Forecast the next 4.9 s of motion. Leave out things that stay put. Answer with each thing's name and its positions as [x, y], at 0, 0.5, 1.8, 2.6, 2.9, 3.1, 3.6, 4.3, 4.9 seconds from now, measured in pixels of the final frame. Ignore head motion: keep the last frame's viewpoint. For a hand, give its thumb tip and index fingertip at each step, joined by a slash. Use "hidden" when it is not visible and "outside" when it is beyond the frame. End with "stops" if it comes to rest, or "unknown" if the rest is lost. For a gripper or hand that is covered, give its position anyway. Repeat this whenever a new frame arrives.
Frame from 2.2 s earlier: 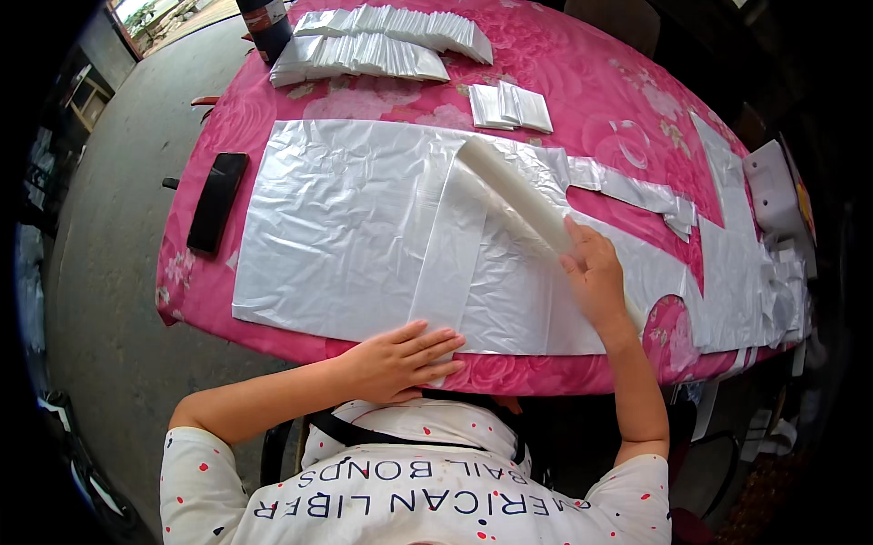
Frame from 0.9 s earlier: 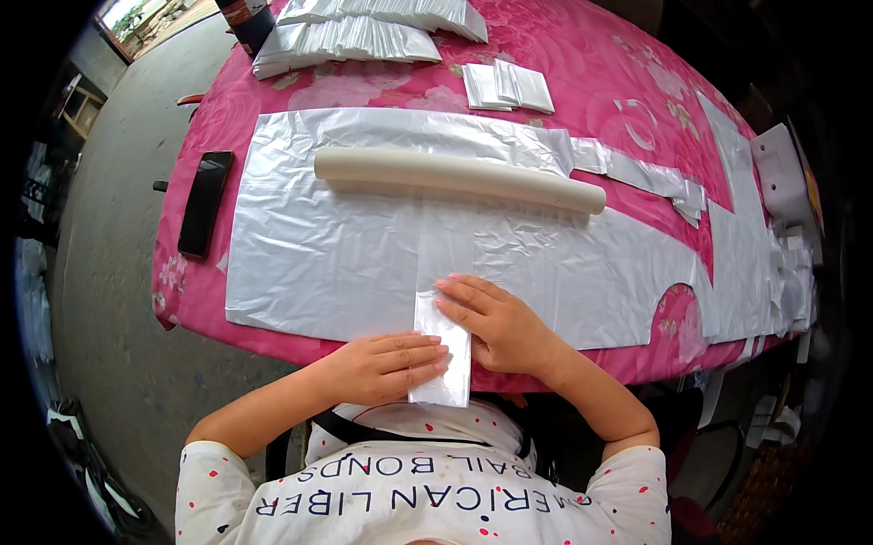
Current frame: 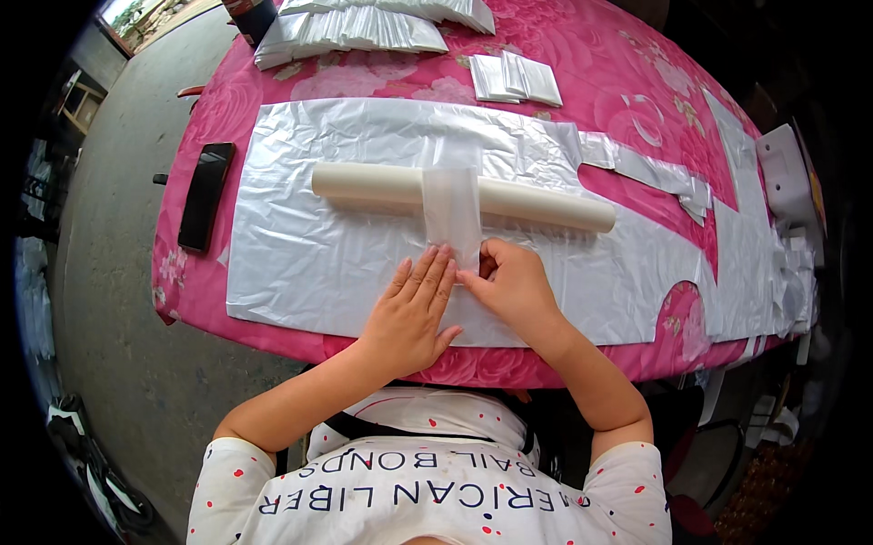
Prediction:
folded translucent plastic bag: [452, 245] [456, 238] [450, 277] [465, 281] [451, 281] [436, 310] [399, 376] [551, 83] [556, 77]
left hand: [451, 326]/[450, 262] [442, 299]/[450, 251] [429, 297]/[405, 236] [477, 336]/[450, 252] [397, 391]/[410, 370] [371, 387]/[382, 378] [382, 385]/[385, 375] [381, 383]/[392, 374] [415, 396]/[428, 385]
right hand: [465, 273]/[478, 266] [479, 276]/[460, 243] [468, 285]/[477, 304] [504, 314]/[520, 306] [450, 304]/[449, 257] [373, 341]/[373, 278] [417, 358]/[425, 351] [554, 83]/[571, 82] unknown

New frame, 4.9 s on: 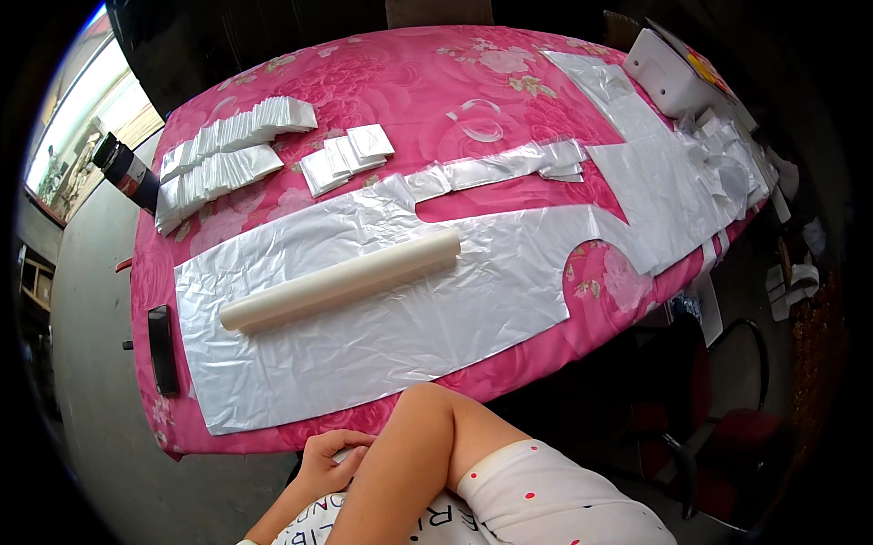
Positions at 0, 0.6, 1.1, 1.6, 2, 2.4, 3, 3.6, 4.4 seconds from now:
white plastic tube: [344, 282] [344, 282] [344, 282] [344, 282] [354, 293] [381, 303] [411, 294] [415, 301] [416, 302]
translucent plastic vest bag: [362, 313] [362, 313] [362, 313] [362, 313] [362, 313] [362, 313] [436, 280] [442, 283] [385, 298]
left hand: [366, 453]/[373, 441] [380, 455]/[388, 443] [385, 455]/[393, 442] [381, 462]/[385, 447] [376, 418]/[374, 381] [432, 363]/[418, 321] [464, 356]/[451, 320] [463, 363]/[456, 327] [369, 346]/[371, 341]

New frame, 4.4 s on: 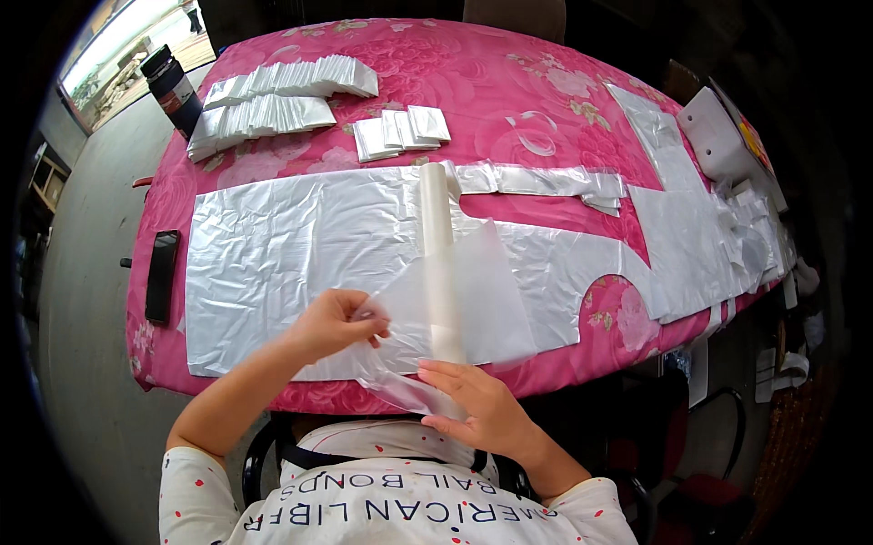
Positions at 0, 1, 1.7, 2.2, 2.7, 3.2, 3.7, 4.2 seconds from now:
white plastic tube: [442, 289] [451, 294] [446, 295] [447, 291] [447, 291] [447, 291] [448, 292] [283, 289]
translucent plastic vest bag: [402, 279] [345, 270] [355, 266] [358, 268] [347, 254] [300, 254] [300, 254] [249, 285]
left hand: [380, 322]/[382, 318] [381, 303]/[385, 257] [433, 312]/[426, 264] [431, 316]/[428, 267] [439, 311]/[433, 265] [401, 245]/[399, 216] [375, 172]/[404, 195] [183, 299]/[220, 299]
right hand: [429, 412]/[435, 371] [452, 418]/[464, 409] [434, 246]/[458, 281] [577, 148]/[563, 137] [254, 230]/[260, 201] [315, 355]/[298, 297] [468, 327]/[463, 282] [262, 415]/[234, 382]

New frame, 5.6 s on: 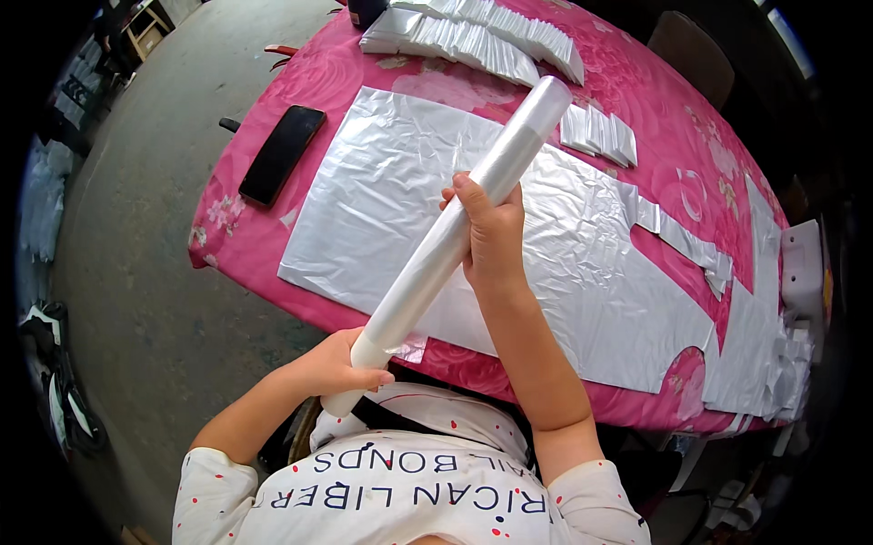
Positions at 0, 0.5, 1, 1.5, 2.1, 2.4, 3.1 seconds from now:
white plastic tube: [445, 245] [438, 310] [418, 341] [416, 351] [414, 352] [408, 367] [494, 305]
translucent plastic vest bag: [464, 218] [476, 281] [465, 308] [477, 308] [480, 305] [527, 289] [536, 261]
left hand: [389, 385]/[400, 357] [387, 361]/[404, 370] [365, 383]/[393, 406] [367, 403]/[392, 405] [365, 403]/[390, 404] [342, 416]/[361, 411] [486, 337]/[512, 295]
right hand: [466, 175]/[479, 168] [496, 233]/[514, 218] [531, 236]/[530, 242] [551, 232]/[547, 248] [538, 247]/[539, 258] [616, 224]/[612, 233] [582, 200]/[578, 210]

